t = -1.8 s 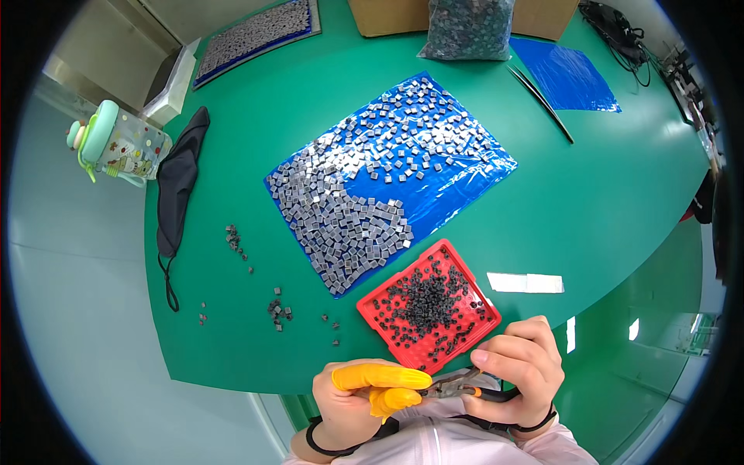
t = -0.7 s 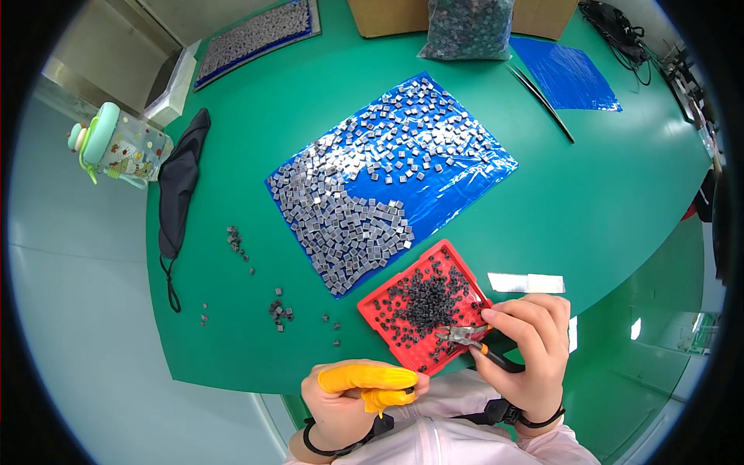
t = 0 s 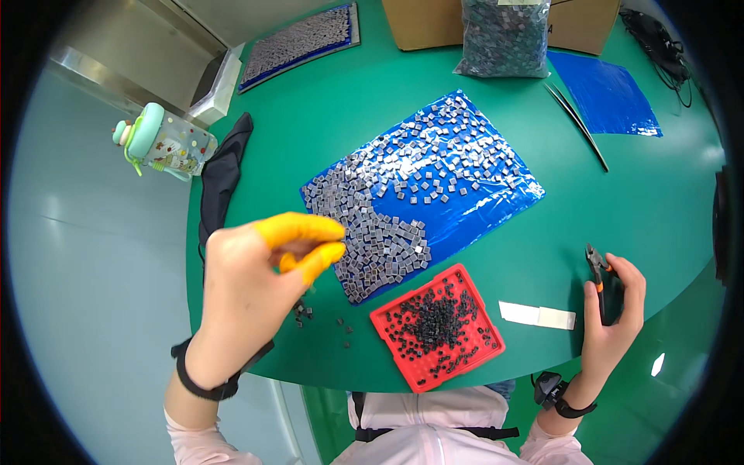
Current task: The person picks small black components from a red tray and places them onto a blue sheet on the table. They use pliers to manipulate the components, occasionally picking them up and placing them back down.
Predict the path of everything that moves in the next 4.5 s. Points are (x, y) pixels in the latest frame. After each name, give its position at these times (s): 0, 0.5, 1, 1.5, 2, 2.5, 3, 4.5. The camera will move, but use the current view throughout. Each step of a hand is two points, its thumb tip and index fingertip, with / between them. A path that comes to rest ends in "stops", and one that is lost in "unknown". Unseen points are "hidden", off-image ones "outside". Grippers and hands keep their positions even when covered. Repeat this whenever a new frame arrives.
small black square component: (385, 288) (372, 214) (375, 213) hidden hidden hidden hidden hidden
left hand: (333, 254)/(330, 231) (362, 220)/(367, 201) (362, 221)/(368, 202) (334, 220)/(358, 205) (336, 225)/(359, 208) (339, 224)/(356, 208) (323, 257)/(337, 233) (294, 338)/(287, 328)

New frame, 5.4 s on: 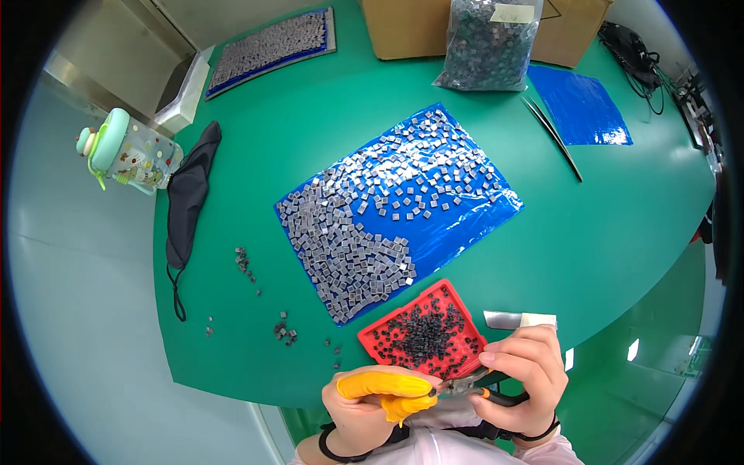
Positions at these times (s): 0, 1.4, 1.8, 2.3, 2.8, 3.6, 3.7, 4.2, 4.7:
orange and black pliers: (477, 386) (463, 399) (462, 394) (467, 397) (464, 395) (458, 401) (453, 403) (466, 398) (459, 401)
small black square component: (432, 393) (419, 401) (422, 395) (425, 402) (421, 394) (413, 404) stops
left hand: (424, 393)/(421, 378) (410, 401)/(422, 388) (411, 396)/(421, 379) (414, 400)/(420, 386) (415, 394)/(416, 376) (409, 406)/(414, 398) (404, 403)/(411, 395) (419, 409)/(406, 388) (410, 399)/(404, 383)
right hand: (470, 392)/(485, 360) (456, 402)/(469, 375) (461, 397)/(472, 371) (462, 401)/(473, 372) (458, 399)/(471, 372) (451, 406)/(463, 376) (446, 406)/(458, 377) (457, 402)/(472, 371) (449, 405)/(464, 374)

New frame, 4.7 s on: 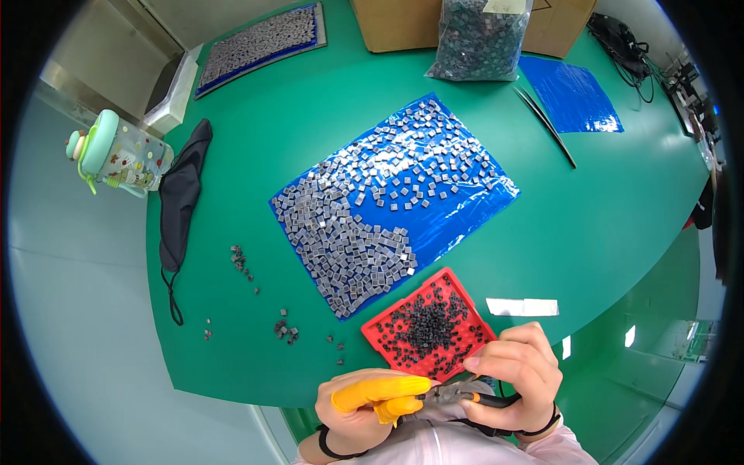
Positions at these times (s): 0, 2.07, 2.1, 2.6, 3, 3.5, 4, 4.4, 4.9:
orange and black pliers: (468, 391) (524, 334) (526, 334) (528, 325) (515, 347) (476, 385) (476, 387) (480, 388) (470, 397)
left hand: (419, 392)/(412, 376) (293, 257)/(311, 230) (280, 264)/(300, 236) (276, 357)/(270, 342) (305, 380)/(293, 377) (402, 401)/(385, 371) (400, 403)/(404, 384) (410, 402)/(405, 380) (421, 411)/(427, 394)
right hand: (458, 395)/(472, 363) (512, 344)/(536, 306) (513, 343)/(537, 304) (517, 336)/(538, 299) (503, 357)/(524, 320) (467, 394)/(478, 359) (467, 394)/(479, 358) (471, 394)/(484, 362) (461, 402)/(474, 372)

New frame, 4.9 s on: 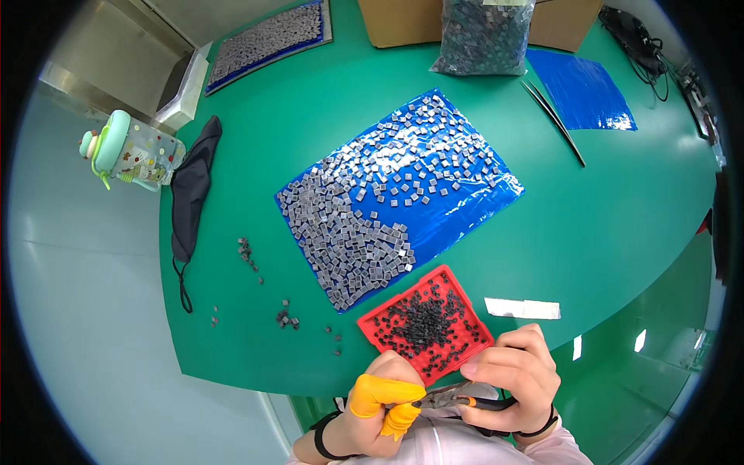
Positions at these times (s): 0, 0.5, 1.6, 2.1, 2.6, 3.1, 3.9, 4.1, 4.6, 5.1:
orange and black pliers: (464, 396) (472, 379) (481, 352) (479, 357) (478, 356) (481, 355) (485, 343) (485, 343) (486, 338) (481, 364)
small black square component: (417, 403) (430, 381) hidden hidden hidden hidden hidden hidden hidden hidden
small black square component: hidden hidden hidden hidden hidden hidden hidden hidden (297, 325) (398, 382)
left hand: (414, 406)/(419, 389) (421, 389)/(413, 366) (318, 281)/(326, 249) (334, 233)/(343, 214) (330, 234)/(340, 216) (288, 253)/(303, 229) (275, 331)/(268, 315) (270, 341)/(268, 324) (295, 342)/(285, 330) (390, 385)/(369, 371)
right hand: (456, 400)/(469, 371) (463, 386)/(479, 353) (483, 362)/(493, 327) (482, 365)/(492, 331) (480, 364)/(491, 329) (483, 363)/(494, 327) (491, 355)/(501, 316) (488, 354)/(499, 317) (487, 348)/(497, 313) (476, 372)/(486, 337)

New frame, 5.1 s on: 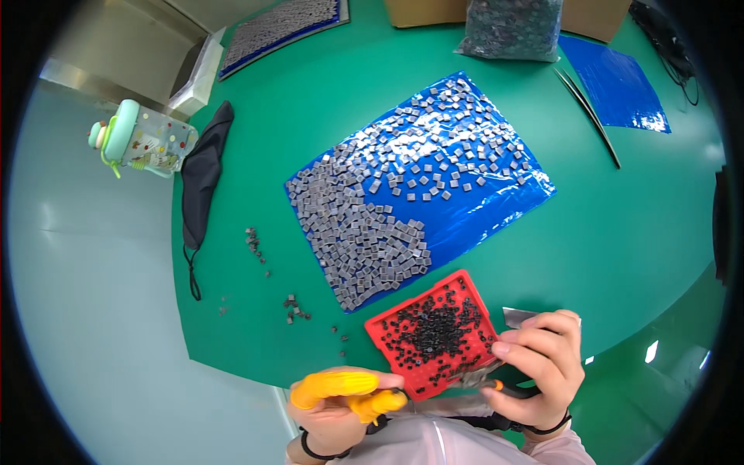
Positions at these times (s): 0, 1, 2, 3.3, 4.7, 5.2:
orange and black pliers: (489, 378) (487, 393) (487, 399) (496, 393) stops
small black square component: (399, 391) (443, 401) (445, 409) hidden hidden (458, 404)
left hand: (391, 393)/(370, 378) (372, 398)/(395, 379) (439, 408)/(435, 398) (442, 395)/(448, 379) (427, 405)/(422, 361) (443, 402)/(443, 387)
right hand: (483, 385)/(498, 351) (471, 402)/(491, 365) (471, 407)/(490, 375) (479, 401)/(502, 369) stops

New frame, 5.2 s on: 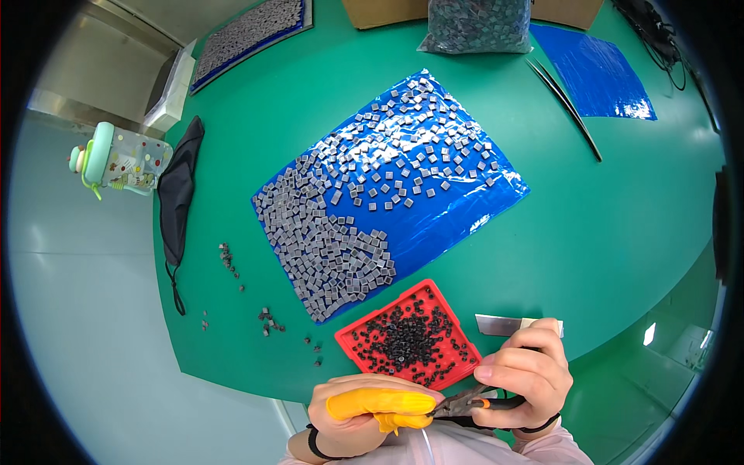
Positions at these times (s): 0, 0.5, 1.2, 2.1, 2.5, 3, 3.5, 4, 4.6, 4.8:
orange and black pliers: (477, 400) (476, 398) (472, 402) (478, 380) (477, 374) (471, 376) (466, 393) (466, 394) (472, 395) (465, 399)
small black square component: (431, 413) (430, 409) (422, 414) (317, 361) (298, 355) stops
small black square component: hidden hidden hidden hidden (275, 328) (335, 365) (417, 401) (419, 406) (427, 406) (418, 411)
left hand: (421, 409)/(419, 395) (428, 406)/(425, 384) (412, 417)/(418, 394) (318, 368)/(306, 358) (272, 338)/(257, 331) (272, 350)/(259, 337) (393, 393)/(368, 352) (400, 403)/(362, 359) (417, 400)/(404, 373) (422, 404)/(415, 390)
right hand: (463, 404)/(478, 373) (463, 404)/(481, 369) (460, 408)/(475, 378) (475, 385)/(487, 358) (474, 381)/(489, 351) (466, 383)/(481, 352) (455, 400)/(469, 367) (456, 401)/(467, 369) (455, 404)/(474, 370) (452, 407)/(466, 374)

